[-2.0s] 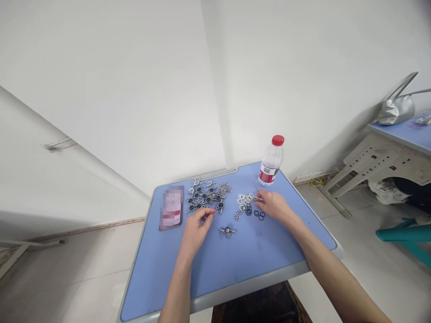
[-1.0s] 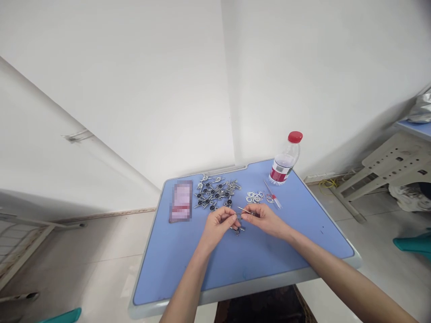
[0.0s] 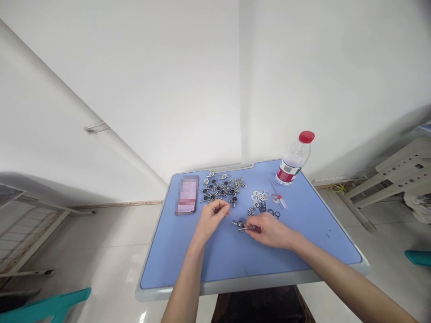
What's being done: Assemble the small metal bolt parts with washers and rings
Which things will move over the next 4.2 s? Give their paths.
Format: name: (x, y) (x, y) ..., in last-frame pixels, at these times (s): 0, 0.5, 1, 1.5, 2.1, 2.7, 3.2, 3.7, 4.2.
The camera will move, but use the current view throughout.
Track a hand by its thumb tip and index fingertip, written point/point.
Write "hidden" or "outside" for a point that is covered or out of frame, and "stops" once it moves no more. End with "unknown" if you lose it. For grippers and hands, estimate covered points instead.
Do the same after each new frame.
small metal bolt assembly: (240, 225) (240, 222) (240, 218) (240, 217) (240, 219) (244, 229) stops
slim silver metal tool: (251, 229) (248, 219) (250, 219) (252, 216) (250, 219) (256, 243) (249, 240) stops
left hand: (230, 206)/(230, 210) (235, 215)/(240, 215) (237, 224)/(245, 218) (239, 219)/(244, 217) (240, 221)/(246, 218) (242, 232)/(247, 230) (240, 231)/(244, 230) (242, 232)/(245, 230) (243, 233)/(247, 230)
right hand: (249, 230)/(249, 236) (247, 222)/(246, 227) (247, 219)/(246, 225) (251, 218)/(250, 219) (252, 221)/(251, 222) (259, 241)/(264, 244) (259, 235)/(254, 240) stops

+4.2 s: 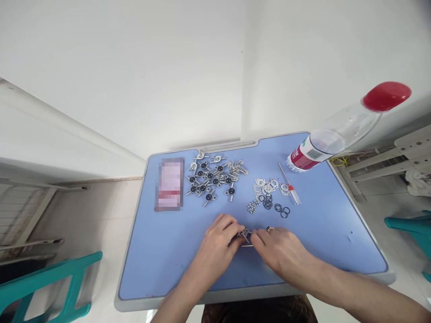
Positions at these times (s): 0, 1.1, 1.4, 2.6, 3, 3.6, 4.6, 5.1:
slim silver metal tool: (249, 246) (272, 197) (273, 196) (270, 199) (258, 207) (265, 212) (252, 229) (251, 230)
right hand: (262, 239)/(257, 246) (272, 199)/(268, 202) (271, 199)/(267, 202) (268, 203)/(266, 208) (258, 208)/(257, 211) (260, 213)/(259, 217) (248, 230)/(250, 237) (250, 227)/(251, 234)

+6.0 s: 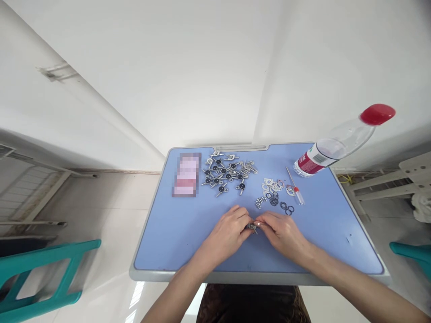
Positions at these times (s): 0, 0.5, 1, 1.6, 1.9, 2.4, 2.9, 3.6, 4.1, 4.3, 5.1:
slim silver metal tool: (260, 223) (259, 231) (259, 223) (272, 206) (260, 221) (270, 212) (264, 221) (257, 235) (257, 234) (259, 227) (269, 215)
right hand: (260, 221)/(258, 227) (260, 224)/(255, 225) (260, 221)/(254, 224) (270, 212)/(265, 212) (260, 221)/(259, 223) (263, 213)/(260, 213) (258, 222)/(255, 229) (261, 228)/(255, 233) (262, 228)/(255, 232) (262, 224)/(255, 227) (267, 221)/(264, 222)

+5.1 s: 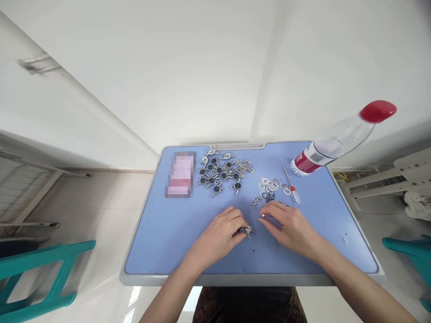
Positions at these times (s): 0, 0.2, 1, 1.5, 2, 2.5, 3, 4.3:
slim silver metal tool: (265, 216) (257, 259) (267, 249) (297, 189) (303, 178) (313, 183) (329, 191) (329, 191)
screwdriver with clear and red handle: (293, 188) (293, 188) (293, 188) (293, 188) (293, 188) (292, 187) (312, 198) (317, 196)
right hand: (263, 222)/(260, 223) (256, 253)/(256, 252) (265, 235)/(265, 235) (301, 191)/(291, 184) (305, 183)/(298, 177) (294, 196)/(286, 196) (313, 189)/(313, 190) (319, 196)/(317, 196)

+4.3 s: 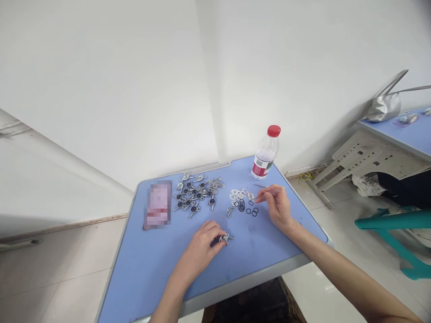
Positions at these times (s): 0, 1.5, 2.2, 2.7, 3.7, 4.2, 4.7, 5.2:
screwdriver with clear and red handle: (265, 193) (266, 188) (259, 192) (257, 193) (241, 208) (238, 212) stops
right hand: (268, 194)/(268, 194) (264, 192)/(257, 199) (253, 195)/(257, 192) (251, 197)/(254, 195) (235, 210)/(240, 210) (233, 215)/(238, 213) stops

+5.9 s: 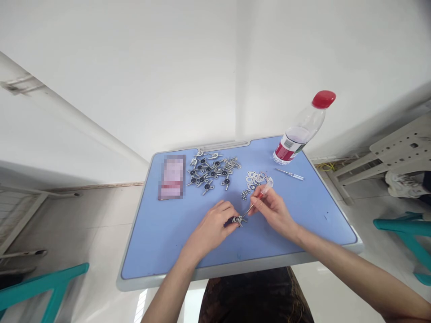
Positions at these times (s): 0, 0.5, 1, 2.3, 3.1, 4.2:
screwdriver with clear and red handle: (259, 197) (259, 199) (258, 203) (249, 207) (252, 212) (251, 210)
right hand: (252, 198)/(255, 199) (252, 201)/(255, 201) (252, 207)/(254, 206) (251, 209)/(243, 189) (255, 212)/(246, 206) (253, 210)/(245, 199)

